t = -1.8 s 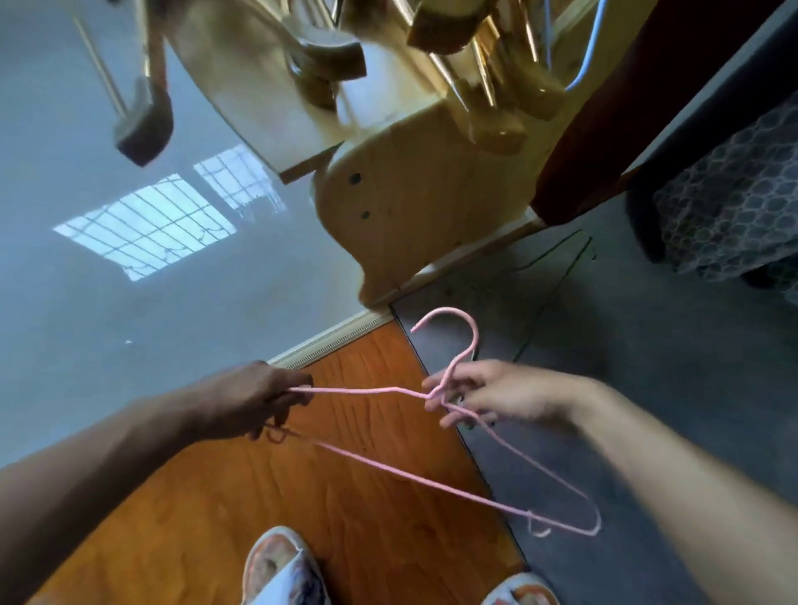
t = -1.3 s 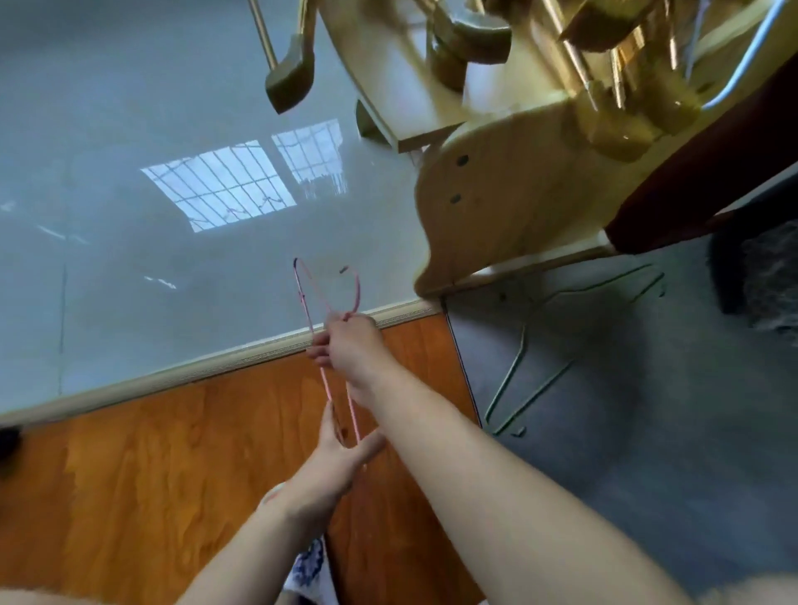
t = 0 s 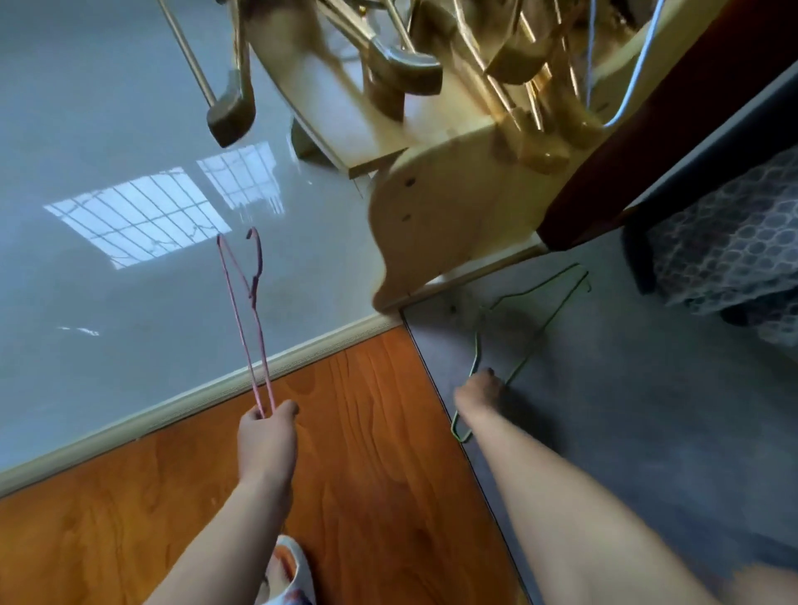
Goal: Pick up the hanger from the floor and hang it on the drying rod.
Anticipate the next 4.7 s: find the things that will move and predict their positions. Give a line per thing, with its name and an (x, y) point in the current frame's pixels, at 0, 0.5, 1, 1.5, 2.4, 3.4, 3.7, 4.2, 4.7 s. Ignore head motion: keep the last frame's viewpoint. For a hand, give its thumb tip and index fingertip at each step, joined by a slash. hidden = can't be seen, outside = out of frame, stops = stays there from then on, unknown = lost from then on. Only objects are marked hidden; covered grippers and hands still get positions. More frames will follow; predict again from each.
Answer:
pink wire hanger: (247, 318) (209, 366) hidden hidden hidden hidden hidden hidden hidden
green wire hanger: (514, 337) (541, 344) hidden hidden hidden hidden hidden hidden hidden
left hand: (289, 399)/(276, 402) (264, 461)/(271, 470) unknown
right hand: (464, 389)/(476, 382) (542, 398)/(545, 387) unknown

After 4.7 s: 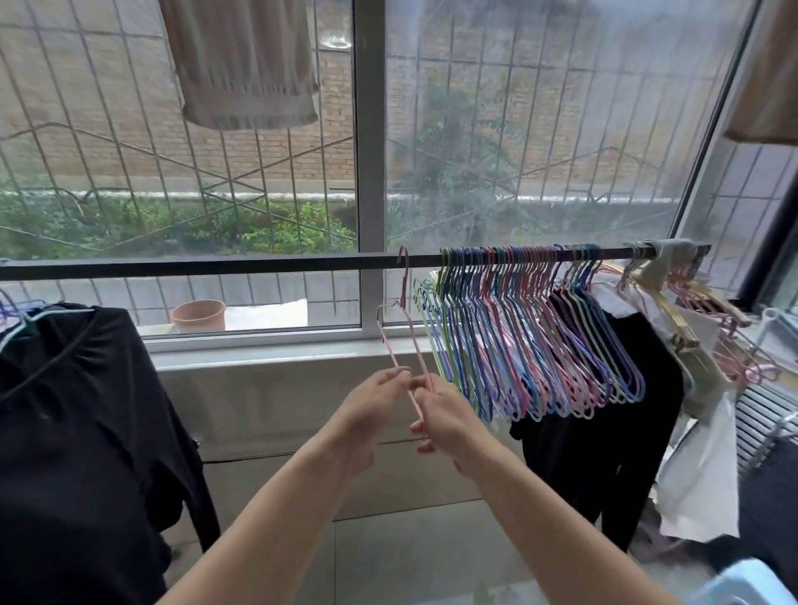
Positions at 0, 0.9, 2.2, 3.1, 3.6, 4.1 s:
pink wire hanger: (405, 353) (422, 350) hidden hidden hidden hidden
left hand: (410, 372)/(420, 373) (344, 415)/(356, 407) outside outside outside outside
right hand: (421, 383)/(403, 385) (439, 364)/(444, 377) outside outside outside outside

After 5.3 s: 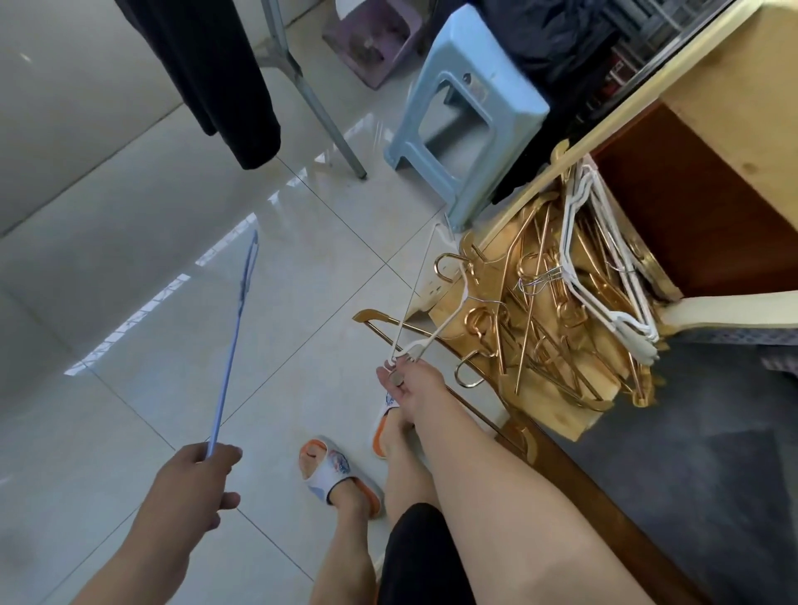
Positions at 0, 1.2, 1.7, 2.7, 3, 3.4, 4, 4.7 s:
light blue wire hanger: (234, 343) (245, 358) (24, 458) hidden hidden hidden hidden hidden
white hanger with metal hook: (430, 299) (448, 347) (288, 379) outside hidden hidden hidden hidden
left hand: (233, 452)/(236, 454) (242, 473)/(243, 474) (132, 557)/(145, 550) unknown
right hand: (392, 361)/(389, 363) (429, 433)/(424, 426) (392, 487)/(374, 496) outside unknown

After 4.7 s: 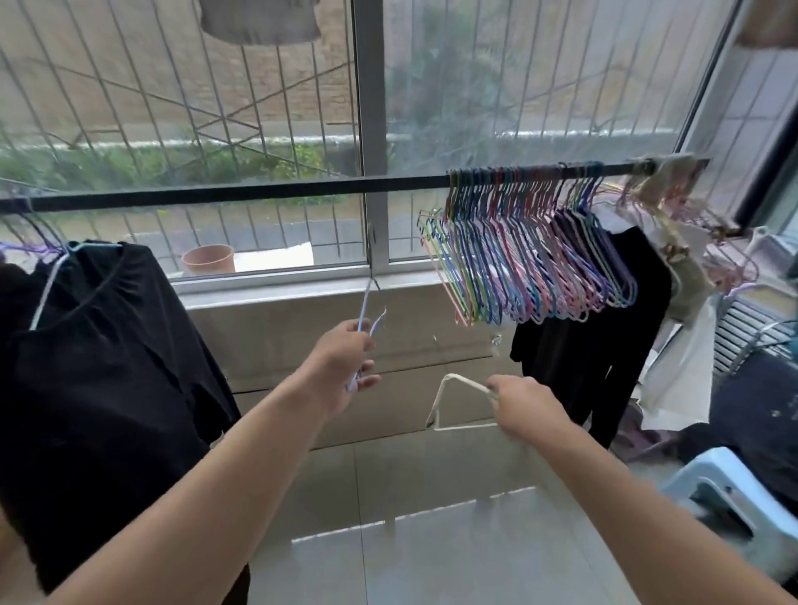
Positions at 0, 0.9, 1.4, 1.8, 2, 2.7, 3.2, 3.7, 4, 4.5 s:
light blue wire hanger: (365, 324) (459, 254) (442, 266) (442, 266) (442, 266) (442, 266) (442, 266) (442, 266) (442, 266) hidden
white hanger with metal hook: (471, 402) (502, 371) (386, 343) (344, 374) (349, 370) (385, 327) (354, 279) (352, 286) (416, 232) (421, 233)
left hand: (368, 347)/(375, 324) (477, 274)/(461, 273) (334, 305)/(333, 311) (310, 289)/(318, 279) (315, 287)/(328, 281) (340, 256)/(342, 247) (309, 223)/(297, 187) (319, 212)/(314, 211) (299, 233)/(284, 218) (289, 270)/(288, 257)
right hand: (504, 401)/(489, 396) (539, 351)/(520, 361) (440, 344)/(438, 347) (402, 375)/(408, 380) (409, 374)/(415, 381) (432, 341)/(429, 347) (412, 290)/(406, 283) (410, 294)/(400, 275) (455, 242)/(441, 251) (435, 261)/(428, 234)

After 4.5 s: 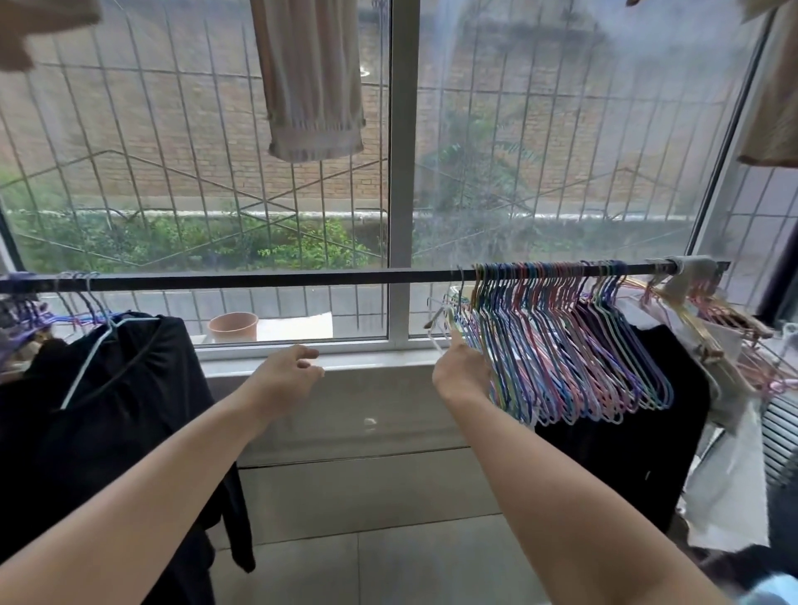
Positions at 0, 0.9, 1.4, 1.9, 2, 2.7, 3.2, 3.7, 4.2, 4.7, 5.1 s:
left hand: (320, 366)/(319, 352) outside outside outside outside outside outside outside outside outside outside
right hand: (462, 359)/(455, 331) outside unknown

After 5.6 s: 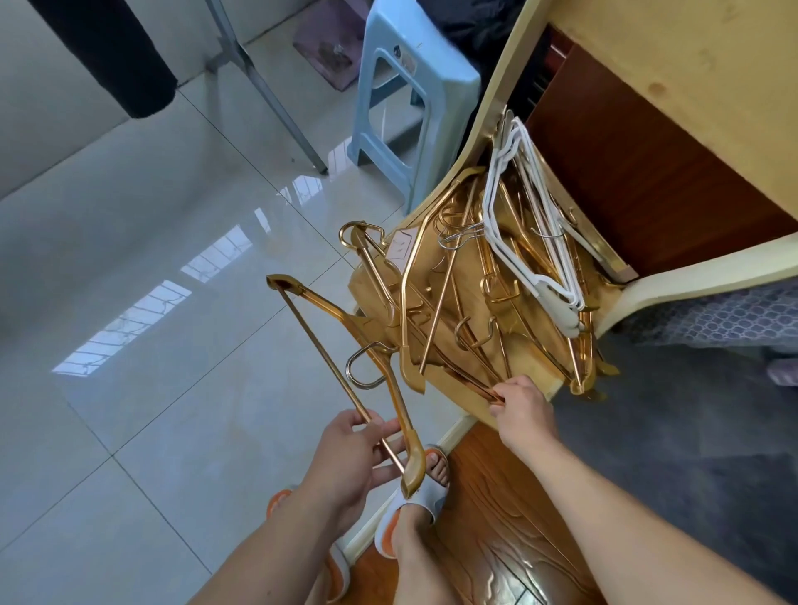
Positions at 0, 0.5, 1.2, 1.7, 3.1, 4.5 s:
gold metal hanger: (359, 368) (355, 402) (269, 452) (222, 417) (215, 479) (207, 452)
gold metal hanger: (430, 334) (421, 344) (452, 331) (469, 317) (407, 348) (407, 348)
left hand: (379, 420)/(383, 413) (361, 465)/(365, 456) (289, 540)/(290, 528) (232, 492)/(243, 484) outside (268, 482)/(293, 504)
right hand: (500, 405)/(498, 383) (492, 411)/(490, 397) (504, 401)/(505, 387) (523, 392)/(529, 384) (318, 410)/(281, 341) (235, 534)/(253, 509)

